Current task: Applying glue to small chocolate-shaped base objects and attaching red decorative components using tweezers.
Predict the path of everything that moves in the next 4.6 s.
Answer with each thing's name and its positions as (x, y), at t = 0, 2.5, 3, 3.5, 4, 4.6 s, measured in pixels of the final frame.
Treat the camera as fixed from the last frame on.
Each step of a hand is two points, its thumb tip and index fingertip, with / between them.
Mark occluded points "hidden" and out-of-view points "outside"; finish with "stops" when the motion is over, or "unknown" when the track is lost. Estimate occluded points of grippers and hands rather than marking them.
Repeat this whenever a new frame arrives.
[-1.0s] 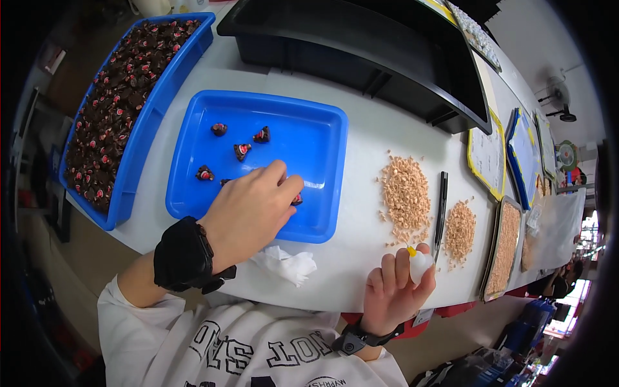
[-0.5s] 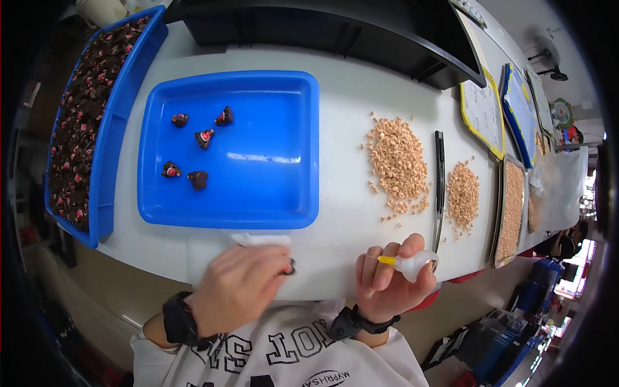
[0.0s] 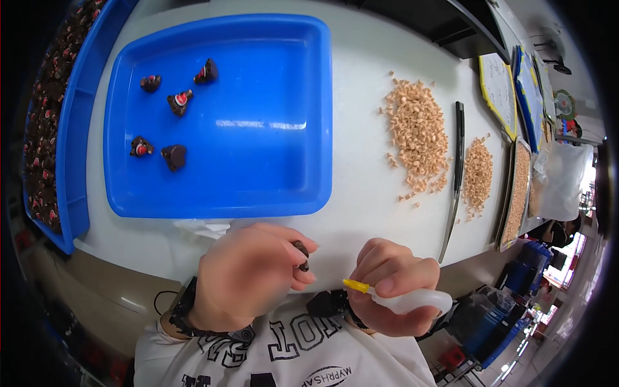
white glue bottle with yellow nozzle: (408, 301) (400, 290) stops
chocolate-shaped figurine with red decoration: (301, 255) (308, 266) stops
left hand: (292, 289)/(295, 256) (298, 290)/(302, 243) stops
right hand: (432, 313)/(384, 284) (425, 304)/(383, 279) stops

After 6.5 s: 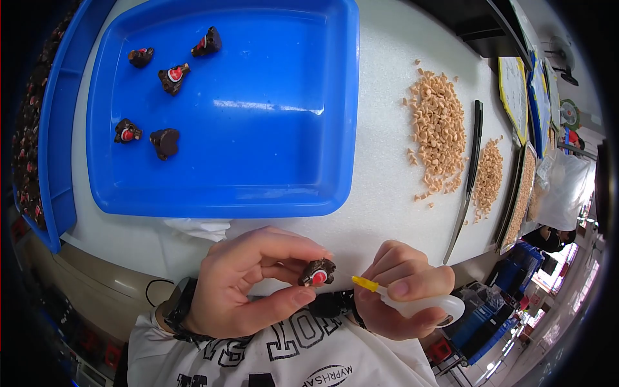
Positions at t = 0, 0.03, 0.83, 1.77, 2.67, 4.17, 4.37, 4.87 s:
white glue bottle with yellow nozzle: (418, 304) (418, 304) (418, 304) (417, 310) (417, 310) (415, 312) (416, 313) (431, 304)
right hand: (442, 320)/(401, 288) (442, 320)/(401, 288) (441, 321)/(399, 290) (441, 328)/(398, 297) (441, 327)/(397, 297) (438, 330)/(397, 299) (438, 331)/(398, 300) (460, 336)/(430, 284)

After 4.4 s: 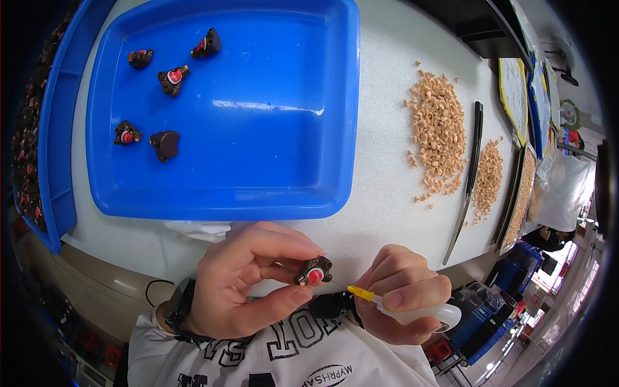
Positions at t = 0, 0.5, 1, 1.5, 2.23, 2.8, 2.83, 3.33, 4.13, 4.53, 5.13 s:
white glue bottle with yellow nozzle: (415, 312) (430, 303) (496, 346) (480, 377) (450, 359) (441, 227) (442, 224) (367, 325) (430, 336) (392, 341) (410, 319)
chocolate-shaped figurine with red decoration: (314, 271) (313, 270) (295, 253) (301, 246) (313, 266) (308, 282) (308, 282) (320, 319) (319, 320) (302, 294) (321, 310)
tiny beige decorative piece: hidden hidden hidden hidden hidden hidden hidden hidden hidden (320, 336) (346, 293)
left hand: (304, 291)/(309, 245) (302, 291)/(305, 248) (288, 266)/(293, 234) (294, 256)/(300, 225) (302, 286)/(317, 240) (298, 299)/(310, 256) (298, 299)/(311, 256) (308, 333)/(345, 280) (306, 342)/(329, 269) (312, 303)/(285, 296) (317, 321)/(348, 274)
right hand: (437, 329)/(397, 299) (459, 334)/(429, 283) (458, 305)/(513, 354) (452, 339)/(502, 381) (401, 364)/(472, 347) (430, 220)/(440, 210) (430, 215)/(439, 204) (336, 322)/(342, 322) (351, 329)/(421, 330) (301, 337)/(377, 331) (335, 292)/(408, 296)

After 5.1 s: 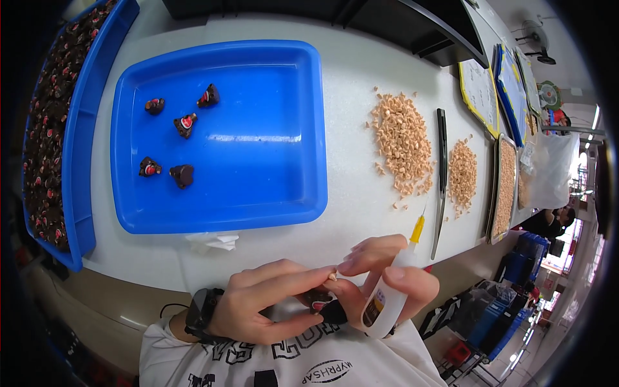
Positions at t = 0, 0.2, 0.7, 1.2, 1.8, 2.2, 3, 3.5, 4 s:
white glue bottle with yellow nozzle: (389, 294) (376, 306) (358, 312) (357, 308) (467, 271) (464, 237) (375, 305) (372, 301) (415, 285)
chocolate-shaped figurine with red decoration: (317, 299) (315, 306) (298, 273) (298, 278) (300, 280) (306, 279) (309, 285) (306, 277) (254, 246)
tiny beige decorative piece: (333, 277) (325, 271) (297, 304) (293, 297) (301, 283) (305, 275) (304, 276) (300, 268) hidden
left hand: (316, 312)/(334, 264) (313, 320)/(330, 265) (305, 283)/(290, 272) (305, 288)/(294, 279) (309, 290)/(296, 277) (316, 292)/(303, 254) (312, 310)/(294, 259) (304, 301)/(282, 254) (268, 282)/(252, 233)
right hand: (327, 280)/(379, 271) (324, 285)/(355, 279) (290, 320)/(325, 304) (289, 302)/(341, 293) (452, 242)/(480, 253) (452, 224)/(472, 221) (317, 286)/(352, 291) (308, 282)/(347, 292) (393, 321)/(420, 263)

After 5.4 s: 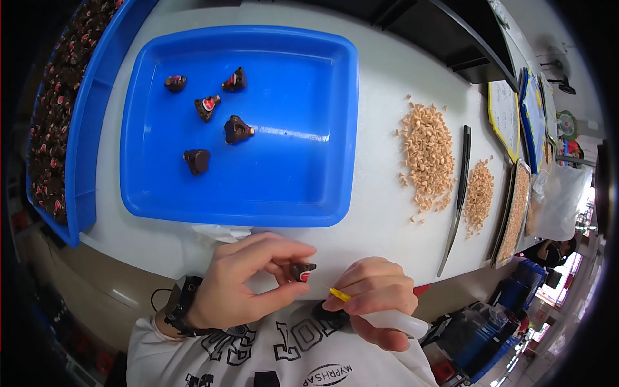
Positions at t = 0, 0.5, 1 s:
right hand: (405, 340)/(351, 303) (396, 323)/(352, 294) (383, 323)/(351, 288)

